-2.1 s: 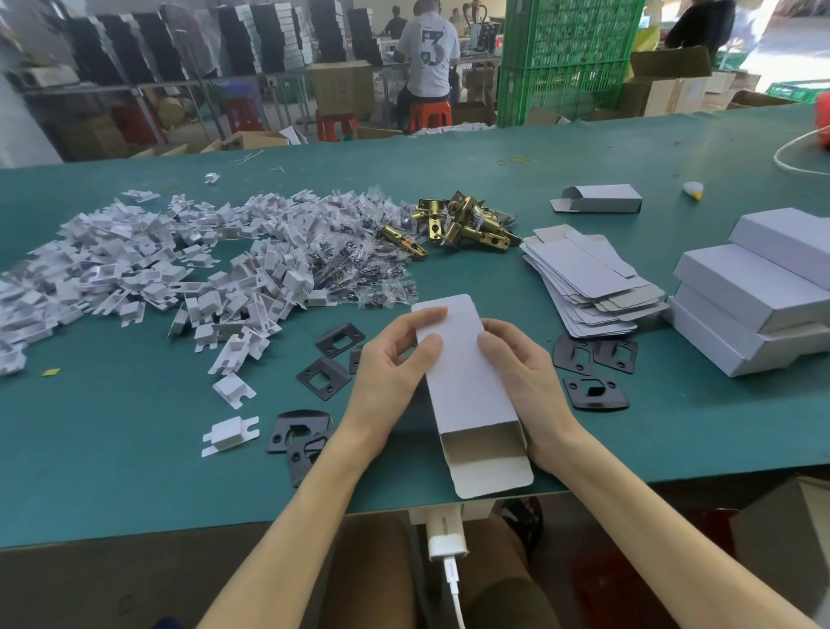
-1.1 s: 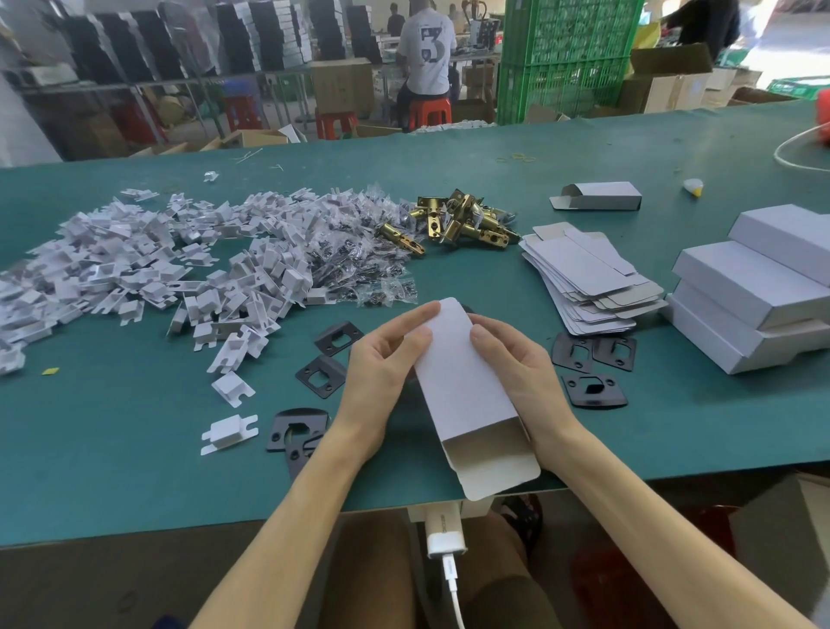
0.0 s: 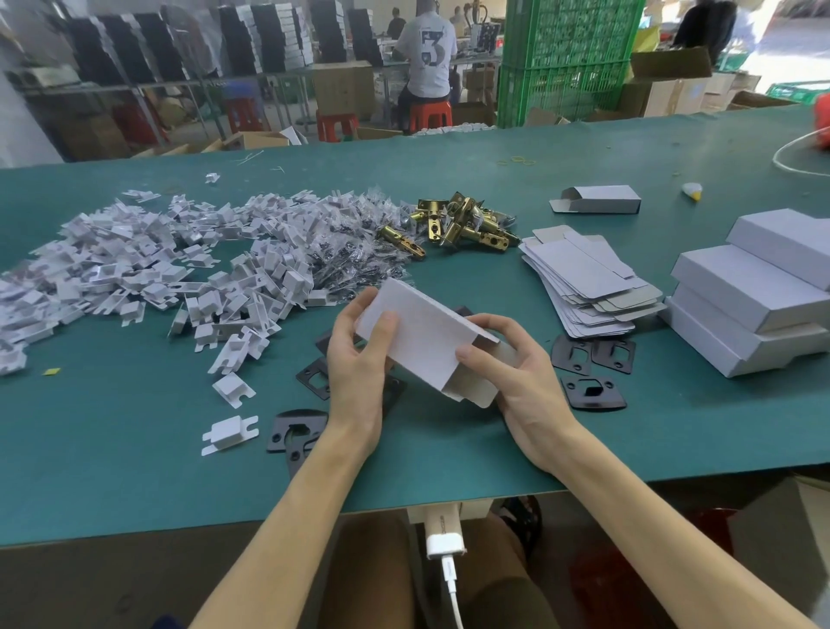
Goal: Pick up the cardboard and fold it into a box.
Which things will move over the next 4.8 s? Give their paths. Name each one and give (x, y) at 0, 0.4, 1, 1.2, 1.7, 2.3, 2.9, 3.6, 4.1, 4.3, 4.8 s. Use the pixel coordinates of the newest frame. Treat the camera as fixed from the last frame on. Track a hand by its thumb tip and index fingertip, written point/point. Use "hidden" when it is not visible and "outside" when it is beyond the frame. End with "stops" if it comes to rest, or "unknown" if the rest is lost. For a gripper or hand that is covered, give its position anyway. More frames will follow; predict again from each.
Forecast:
white cardboard box: (428, 337) (435, 327) (457, 313) (451, 314) (463, 324) (451, 328) (456, 332) (452, 335) (457, 332) stops
left hand: (392, 313)/(378, 293) (389, 312)/(389, 296) (409, 321)/(400, 291) (408, 318)/(401, 292) (405, 309)/(417, 314) (388, 313)/(400, 299) (386, 315)/(402, 301) (372, 314)/(405, 308) (378, 315)/(394, 301) (376, 313)/(390, 295) (405, 324)/(404, 303)
right hand: (459, 351)/(466, 328) (473, 341)/(480, 316) (514, 316)/(509, 304) (523, 318)/(507, 312) (515, 309)/(501, 320) (469, 343)/(466, 331) (473, 342)/(472, 323) (459, 347)/(457, 335) (467, 344)/(466, 327) stops

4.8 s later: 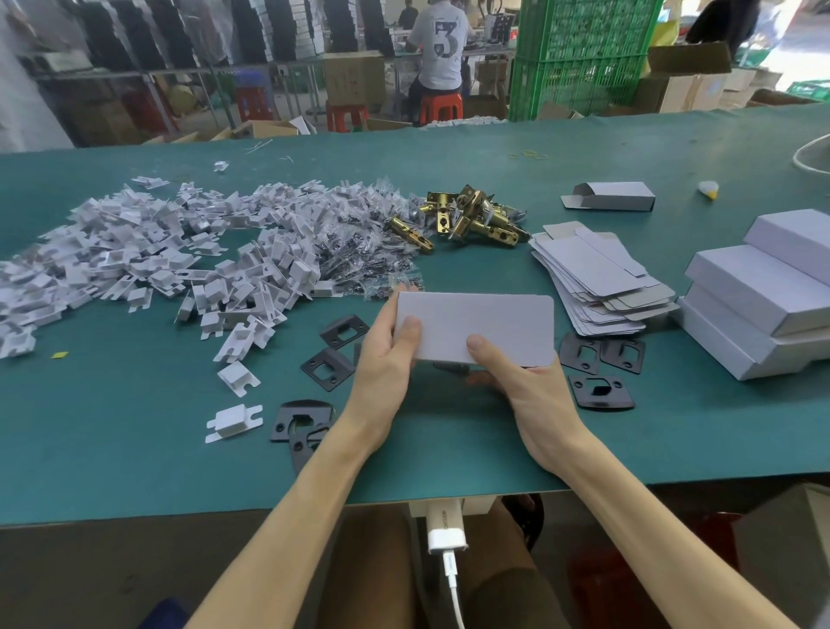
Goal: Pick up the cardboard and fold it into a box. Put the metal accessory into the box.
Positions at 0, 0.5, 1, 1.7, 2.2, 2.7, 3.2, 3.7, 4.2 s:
white cardboard box: (467, 328) (461, 318) (474, 325) (440, 314) (389, 300) (404, 302) (422, 305) (445, 324) (454, 332)
brass door latch: (411, 233) (411, 233) (411, 233) (411, 233) (411, 233) (405, 232) (418, 202) (450, 226) (442, 283)
left hand: (412, 318)/(411, 296) (406, 316)/(415, 297) (430, 316)/(454, 309) (460, 342)/(456, 326) (419, 300)/(410, 305) (430, 313)/(425, 307) (446, 326)/(437, 310) (465, 343)/(447, 308) (471, 352)/(459, 313)
right hand: (474, 341)/(472, 326) (459, 345)/(462, 324) (454, 354)/(479, 307) (480, 325)/(469, 308) (451, 258)/(455, 250) (426, 246)/(427, 238) (431, 185)/(439, 206) (477, 181)/(481, 182) (428, 265)/(436, 263)

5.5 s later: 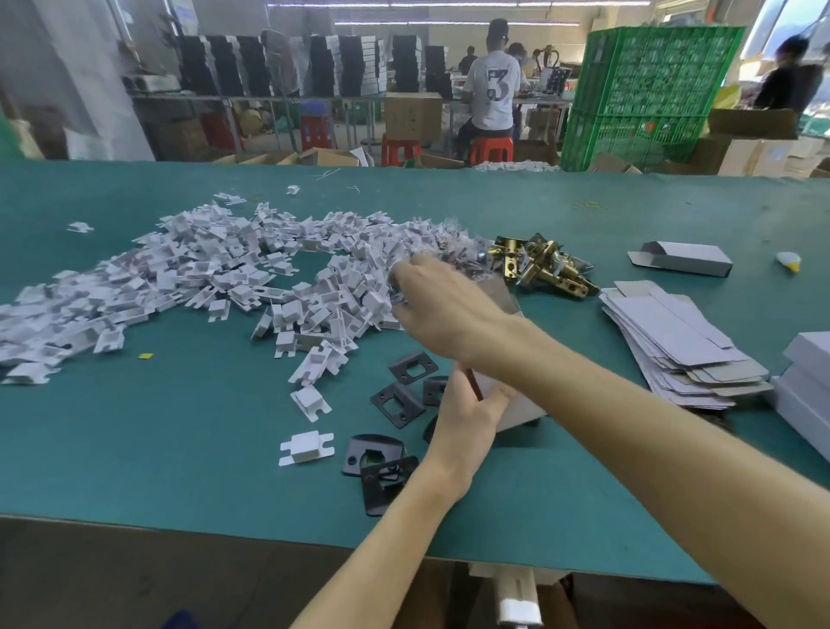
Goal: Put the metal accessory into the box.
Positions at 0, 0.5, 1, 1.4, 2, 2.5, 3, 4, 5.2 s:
white cardboard box: (512, 389) (520, 381) (528, 372) (527, 367) (528, 338) (529, 379) (522, 368) (525, 379) (522, 352)
black metal strike plate: (436, 390) (436, 390) (436, 390) (436, 390) (436, 390) (436, 390) (436, 390) (436, 390) (444, 306)
small white plastic insert: hidden hidden hidden hidden hidden (388, 287) (508, 296) hidden hidden
right hand: (407, 296)/(405, 294) (390, 320)/(367, 294) (451, 233)/(442, 232) (537, 272)/(546, 257) (376, 317)/(370, 314) (382, 309)/(396, 296) (500, 308)/(507, 286) (456, 302)/(454, 283) (412, 358)/(406, 329)

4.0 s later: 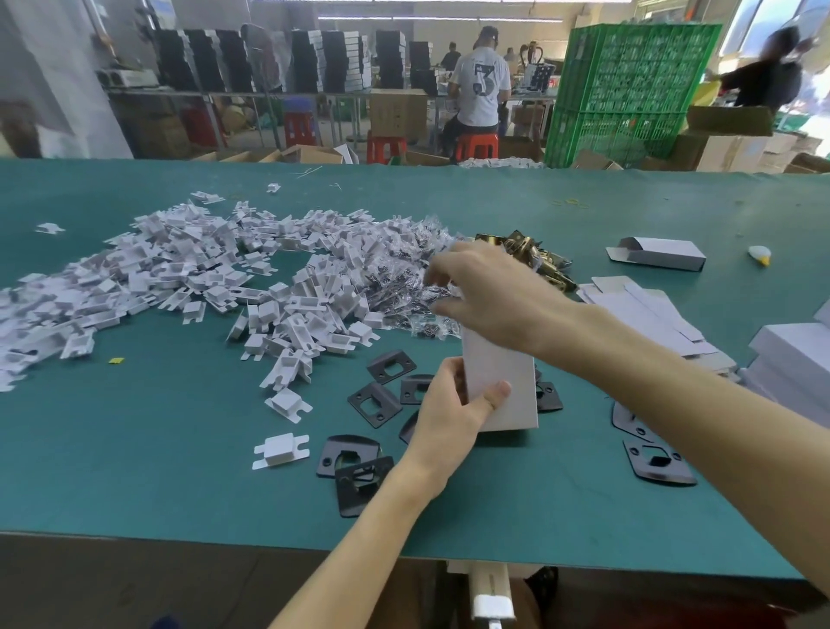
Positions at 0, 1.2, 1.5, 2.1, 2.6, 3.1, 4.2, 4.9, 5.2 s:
white cardboard box: (501, 376) (498, 350) (502, 380) (500, 368) (503, 373) (506, 380) (493, 367) (502, 370) (505, 373)
black metal strike plate: (416, 389) (417, 306) (417, 278) (504, 283) (497, 324) hidden hidden hidden hidden
left hand: (507, 380)/(484, 364) (475, 395)/(487, 385) (505, 381)/(485, 364) (509, 380)/(487, 364) (510, 384)/(488, 367) (514, 385)/(493, 366) (500, 383)/(482, 366) (504, 385)/(487, 367) (507, 386)/(491, 367)
right hand: (429, 301)/(427, 282) (389, 358)/(381, 329) (383, 300)/(387, 289) (493, 265)/(512, 287) (474, 308)/(498, 327) (450, 337)/(515, 348) (469, 350)/(473, 338) (517, 268)/(509, 262) (524, 252)/(515, 232)

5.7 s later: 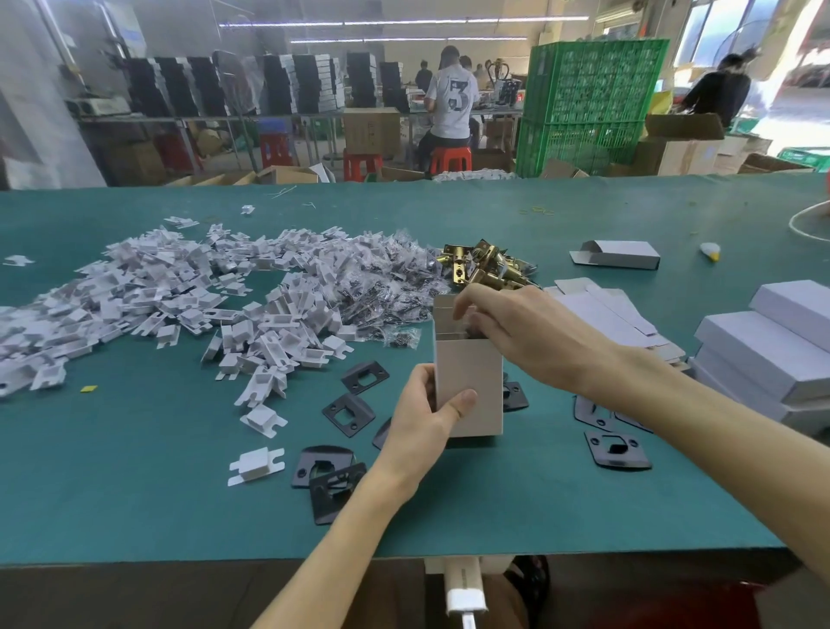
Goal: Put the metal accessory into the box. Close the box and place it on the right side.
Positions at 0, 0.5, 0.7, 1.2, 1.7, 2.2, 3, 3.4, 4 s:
white cardboard box: (468, 376) (467, 375) (469, 375) (475, 386) (476, 413) (472, 428) (463, 383) (471, 381) (503, 383)
left hand: (472, 388)/(456, 370) (472, 389)/(455, 371) (473, 388)/(457, 365) (482, 391)/(442, 327) (456, 378)/(458, 366) (453, 377)/(463, 364) (430, 357)/(392, 313) (436, 366)/(413, 319) (453, 371)/(448, 350)
right hand: (470, 309)/(457, 312) (497, 304)/(458, 300) (499, 341)/(492, 305) (491, 365)/(500, 335) (488, 379)/(482, 361) (473, 388)/(469, 372) (477, 381)/(479, 364) (488, 374)/(493, 362) (513, 355)/(522, 353)

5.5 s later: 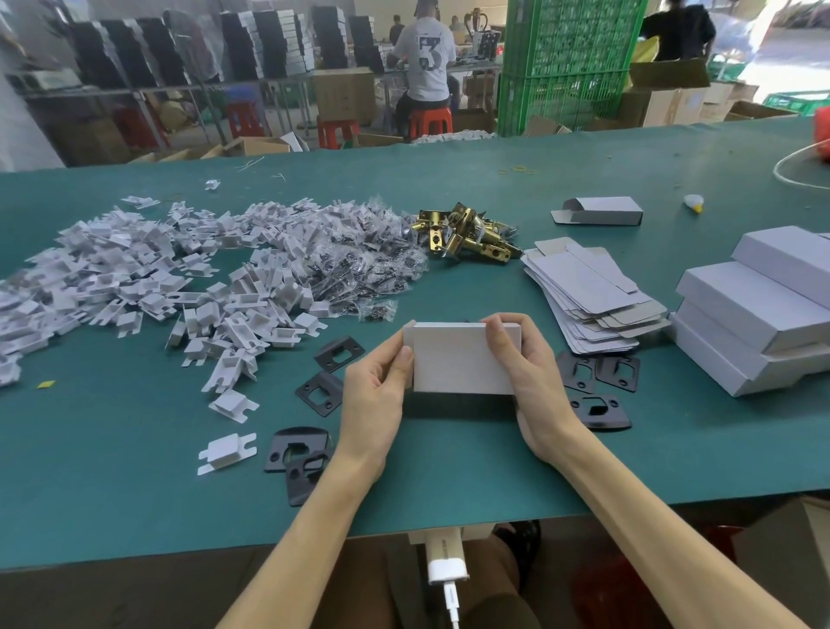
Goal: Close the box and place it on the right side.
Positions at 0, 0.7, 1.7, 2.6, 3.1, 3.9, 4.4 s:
white cardboard box: (464, 358) (451, 356) (442, 372) (785, 270) (778, 267) (776, 279) (776, 279)
flat white cardboard blank: (587, 279) (587, 279) (587, 279) (587, 279) (587, 279) (580, 273) (435, 306)
left hand: (403, 350)/(413, 326) (408, 361)/(409, 325) (406, 344)/(404, 324) (424, 355)/(441, 348) (427, 363)/(442, 351) (426, 362)/(442, 353) (394, 328)/(431, 325)
right hand: (488, 318)/(483, 331) (459, 341)/(473, 327) (420, 410)/(439, 323) (725, 276)/(766, 267) (728, 285)/(759, 264) (625, 307)/(608, 309) (518, 312)/(502, 318)

